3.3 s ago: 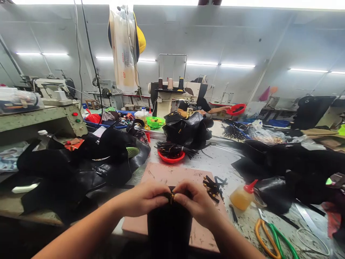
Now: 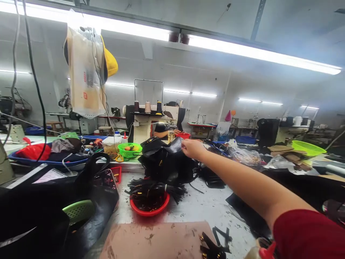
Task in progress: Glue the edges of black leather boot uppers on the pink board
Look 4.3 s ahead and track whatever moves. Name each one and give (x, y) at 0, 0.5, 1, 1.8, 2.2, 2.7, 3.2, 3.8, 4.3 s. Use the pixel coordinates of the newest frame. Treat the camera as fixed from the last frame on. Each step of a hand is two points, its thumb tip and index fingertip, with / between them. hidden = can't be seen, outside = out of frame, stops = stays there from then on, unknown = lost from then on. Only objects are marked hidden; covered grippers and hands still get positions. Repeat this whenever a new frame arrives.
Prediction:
black leather boot upper: (171, 158) (156, 156) (183, 179) outside outside hidden hidden hidden hidden
right hand: (183, 149)/(181, 149) (159, 136)/(157, 134) (179, 136)/(171, 142) outside outside unknown

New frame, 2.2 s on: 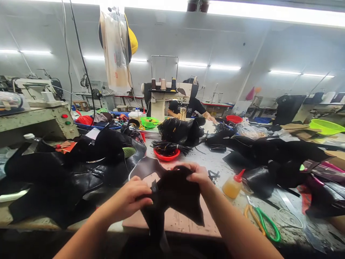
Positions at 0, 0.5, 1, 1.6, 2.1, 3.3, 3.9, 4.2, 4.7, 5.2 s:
black leather boot upper: (167, 196) (167, 209) (158, 205) (161, 208) (165, 206) (171, 195) (171, 192) (173, 203) (173, 205) (175, 207)
gold zipper slider with black pull tab: hidden hidden hidden hidden hidden (214, 185) (225, 185) (202, 167) (192, 165) (187, 165)
left hand: (154, 203)/(152, 207) (161, 201)/(163, 203) (163, 195)/(164, 195) (168, 192)/(161, 200) (172, 193)/(171, 200) (175, 186)/(174, 192) (176, 186)/(169, 196) (180, 187)/(176, 194) (182, 191)/(179, 197) (185, 194)/(175, 198)
right hand: (184, 179)/(183, 176) (177, 196)/(170, 193) (165, 201)/(168, 197) (169, 203)/(169, 199) (174, 204)/(171, 196) (218, 185)/(213, 185) (222, 183)/(219, 184) (200, 168)/(200, 170) (188, 164)/(186, 169) (179, 166)/(183, 168)

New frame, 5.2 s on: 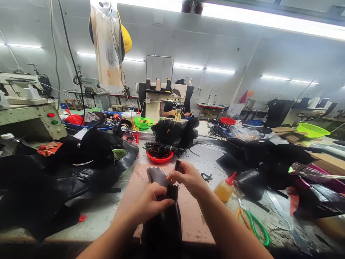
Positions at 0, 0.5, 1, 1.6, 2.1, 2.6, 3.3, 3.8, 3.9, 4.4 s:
black leather boot upper: (162, 216) (162, 218) (162, 217) (162, 217) (159, 218) (158, 217) (158, 218) (156, 218) (156, 218) (160, 195)
gold zipper slider with black pull tab: (176, 170) (177, 174) (177, 175) (174, 177) (166, 189) (163, 190) (164, 192) (162, 209) (163, 208) (160, 191)
left hand: (174, 201)/(163, 206) (175, 202)/(165, 208) (174, 201)/(166, 206) (175, 200)/(167, 206) (171, 198)/(168, 202) (166, 202)/(166, 202) (170, 201)/(165, 208) (166, 205)/(163, 217) (166, 201)/(162, 214) (164, 184)/(164, 192)
right hand: (168, 172)/(173, 173) (170, 174)/(176, 176) (169, 176)/(177, 177) (166, 178)/(176, 179) (182, 200)/(171, 187) (164, 184)/(166, 189) (165, 185)/(166, 191) (170, 214)/(161, 190) (168, 220)/(161, 192) (163, 199)/(155, 196)

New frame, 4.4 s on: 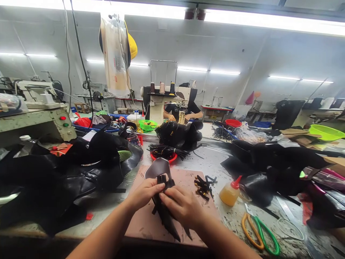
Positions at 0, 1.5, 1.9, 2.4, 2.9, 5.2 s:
black leather boot upper: (164, 196) (158, 207) (158, 201) (160, 183) (171, 197) (174, 202)
gold zipper slider with black pull tab: (164, 191) (166, 214) (167, 230) (187, 194) (204, 163) (184, 172)
left hand: (168, 185)/(168, 193) (163, 168)/(158, 178) (157, 164)/(154, 173) (142, 168)/(148, 172) (161, 208)/(166, 194) unknown
right hand: (167, 200)/(159, 196) (171, 229)/(165, 225) (171, 249)/(167, 246) (184, 193)/(187, 195) (198, 169)/(198, 165) (172, 177)/(183, 159)

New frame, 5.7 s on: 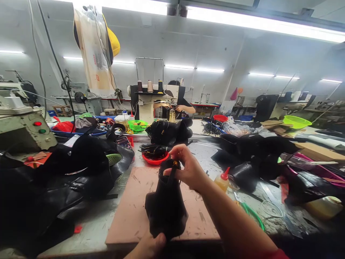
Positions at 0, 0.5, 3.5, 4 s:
black leather boot upper: hidden hidden (166, 134) (160, 207)
gold zipper slider with black pull tab: (174, 168) (175, 160) hidden hidden
left hand: (162, 233)/(178, 213) (161, 234)/(180, 210) (148, 184)/(147, 169) (122, 206)/(115, 189)
right hand: (163, 172)/(171, 155) (165, 162)/(165, 156) (160, 136)/(166, 146) (193, 188)/(186, 181)

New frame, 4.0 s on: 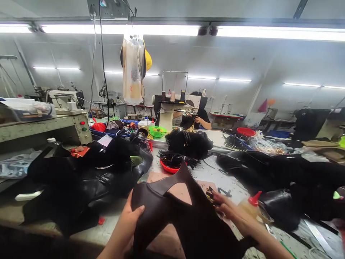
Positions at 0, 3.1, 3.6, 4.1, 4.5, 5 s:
black leather boot upper: (181, 216) (171, 216) (173, 209) (171, 213) (173, 217) (174, 220)
right hand: (218, 203)/(208, 194) (182, 206)/(184, 212) (214, 179)/(214, 179) (221, 178)/(223, 173) (197, 181)/(198, 176) (196, 182)/(200, 180)

